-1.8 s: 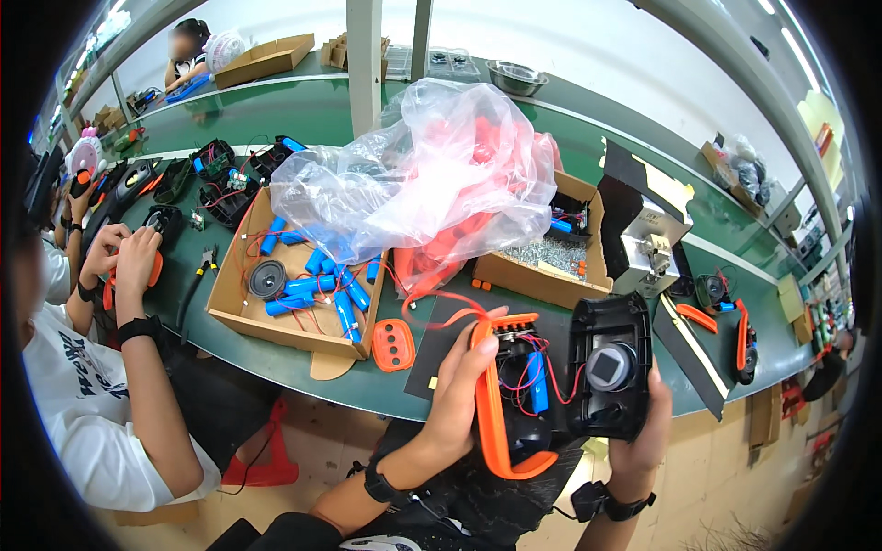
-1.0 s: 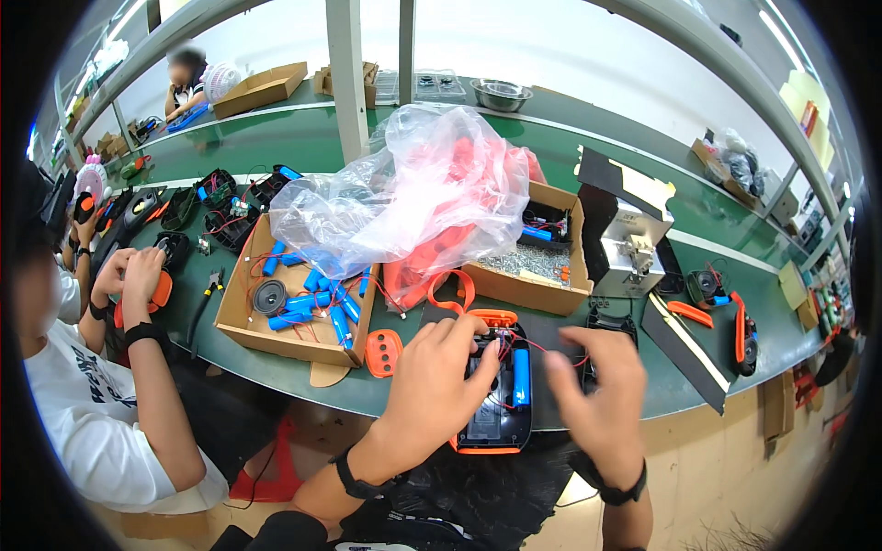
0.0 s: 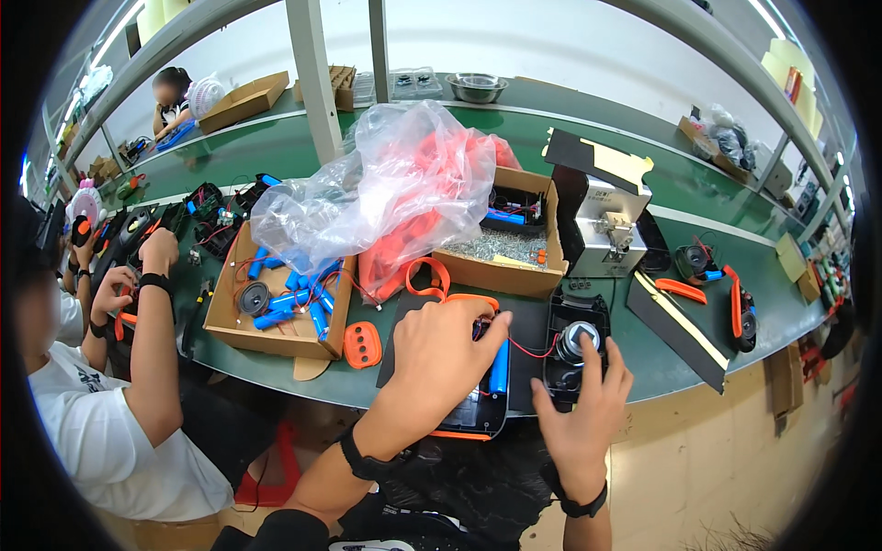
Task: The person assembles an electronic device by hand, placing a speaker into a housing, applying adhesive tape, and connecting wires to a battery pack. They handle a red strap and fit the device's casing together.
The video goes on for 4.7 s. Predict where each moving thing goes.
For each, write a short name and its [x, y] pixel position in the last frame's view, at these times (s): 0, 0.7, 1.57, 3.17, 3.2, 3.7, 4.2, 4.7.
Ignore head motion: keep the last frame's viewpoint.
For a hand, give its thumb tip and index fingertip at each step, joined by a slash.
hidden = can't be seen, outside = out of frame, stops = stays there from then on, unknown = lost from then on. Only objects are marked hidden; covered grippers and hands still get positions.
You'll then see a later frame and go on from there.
orange and black housing with battery and red strap: [475, 377] [471, 366] [468, 375] [457, 393] [456, 393] [465, 387] stops
left hand: [498, 321]/[486, 314] [483, 326]/[494, 316] [480, 346]/[471, 320] [479, 342]/[479, 333] [479, 342]/[479, 333] [475, 345]/[482, 336] [492, 372]/[489, 358] [481, 364]/[477, 352]
right hand: [543, 388]/[591, 339] [527, 408]/[569, 368] [499, 343]/[486, 312] [478, 398]/[472, 378] [478, 402]/[471, 381] [515, 341]/[501, 326] [501, 356]/[507, 344] [506, 360]/[506, 347]

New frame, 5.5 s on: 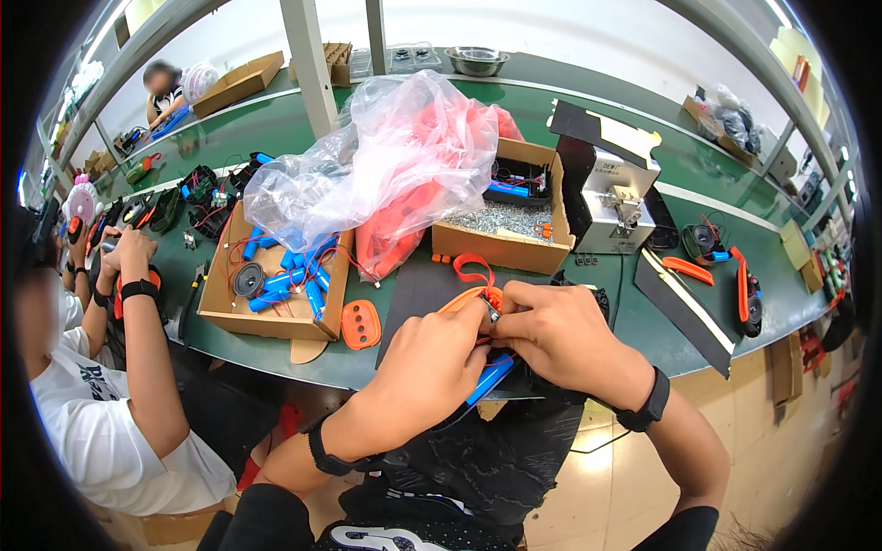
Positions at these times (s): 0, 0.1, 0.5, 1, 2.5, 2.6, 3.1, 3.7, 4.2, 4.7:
orange and black housing with battery and red strap: [481, 362] [480, 363] [478, 362] [469, 368] [476, 352] [477, 351] [472, 351] stops
left hand: [485, 345]/[477, 338] [482, 346]/[479, 337] [483, 347]/[479, 342] [486, 346]/[481, 335] [479, 349]/[476, 344] [480, 350]/[477, 346] [474, 346]/[478, 332] [466, 346]/[468, 334] [481, 333]/[485, 323] [474, 321]/[474, 311]
right hand: [509, 344]/[507, 338] [509, 341]/[507, 337] [509, 339]/[508, 336] [512, 338]/[508, 333] [585, 329]/[599, 293] [579, 370]/[593, 331] [560, 383]/[566, 348] [603, 372]/[609, 356] [597, 364]/[610, 354] [592, 353]/[604, 328]

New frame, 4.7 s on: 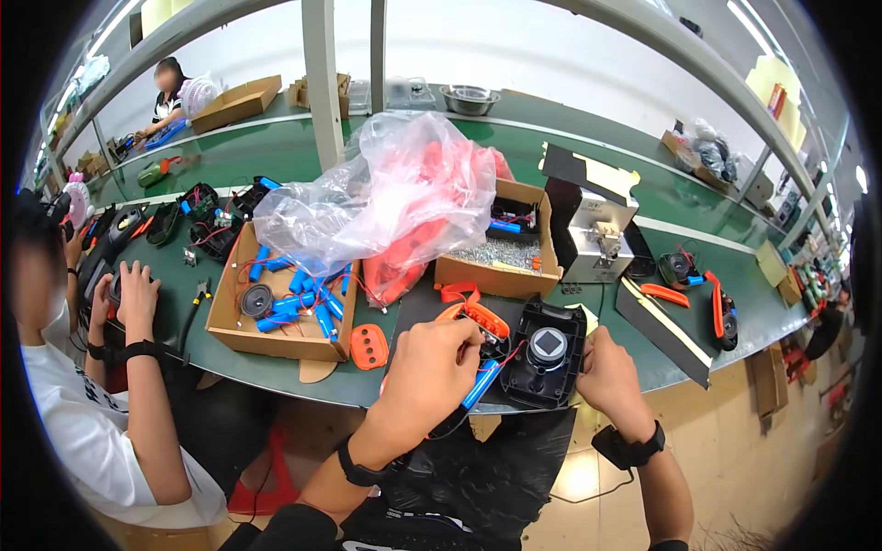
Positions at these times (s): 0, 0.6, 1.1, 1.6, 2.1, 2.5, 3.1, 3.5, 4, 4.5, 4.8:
orange and black housing with battery and red strap: [469, 369] [478, 388] [469, 387] stops
small strip of black adhesive tape: hidden hidden hidden hidden hidden hidden hidden [593, 347] [603, 338] [485, 315] [506, 300]
left hand: [475, 346]/[474, 336] [475, 350]/[476, 341] [461, 346]/[465, 337] [454, 352]/[458, 344] [461, 359]/[464, 348] [463, 358]/[467, 349] [463, 359]/[467, 348] [463, 357]/[465, 350] [468, 356]/[470, 344] [460, 364]/[456, 361] [453, 366]/[457, 357]
right hand: [578, 375]/[589, 351] [598, 356]/[607, 343] [551, 359]/[565, 348] [590, 356]/[600, 348] [607, 376]/[609, 373] [601, 367]/[603, 361] [601, 365]/[598, 359] [599, 365]/[597, 356] [617, 340]/[615, 336] [499, 333]/[492, 303] [511, 365]/[512, 311]

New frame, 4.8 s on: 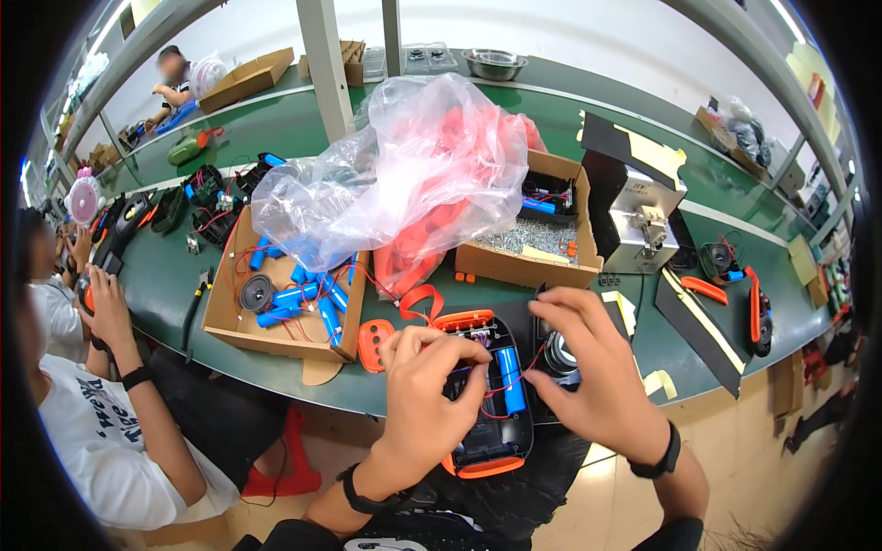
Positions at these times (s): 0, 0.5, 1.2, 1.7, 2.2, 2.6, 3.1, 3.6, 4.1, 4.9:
black casing half with speaker: [557, 361] [575, 361] [580, 351] stops
small strip of black adhesive tape: [539, 296] [589, 346] [544, 346] [523, 334] [520, 335] [523, 340] [505, 340] [504, 346] [496, 351] [494, 348]
left hand: [475, 367]/[479, 359] [497, 368]/[503, 338] [498, 369]/[498, 351] [495, 376]/[494, 364] [501, 372]/[492, 363] [494, 371]/[486, 367] [494, 369]/[488, 359] [489, 372]/[482, 367] [488, 372]/[485, 363] [495, 360]/[489, 349]
right hand: [540, 371]/[545, 311] [541, 406]/[594, 356] [546, 360]/[553, 335] [528, 337]/[536, 330] [531, 336]/[532, 325] [524, 341]/[531, 328] [516, 344]/[528, 334] [518, 345]/[524, 335] [512, 352]/[513, 344] [512, 351]/[519, 343]

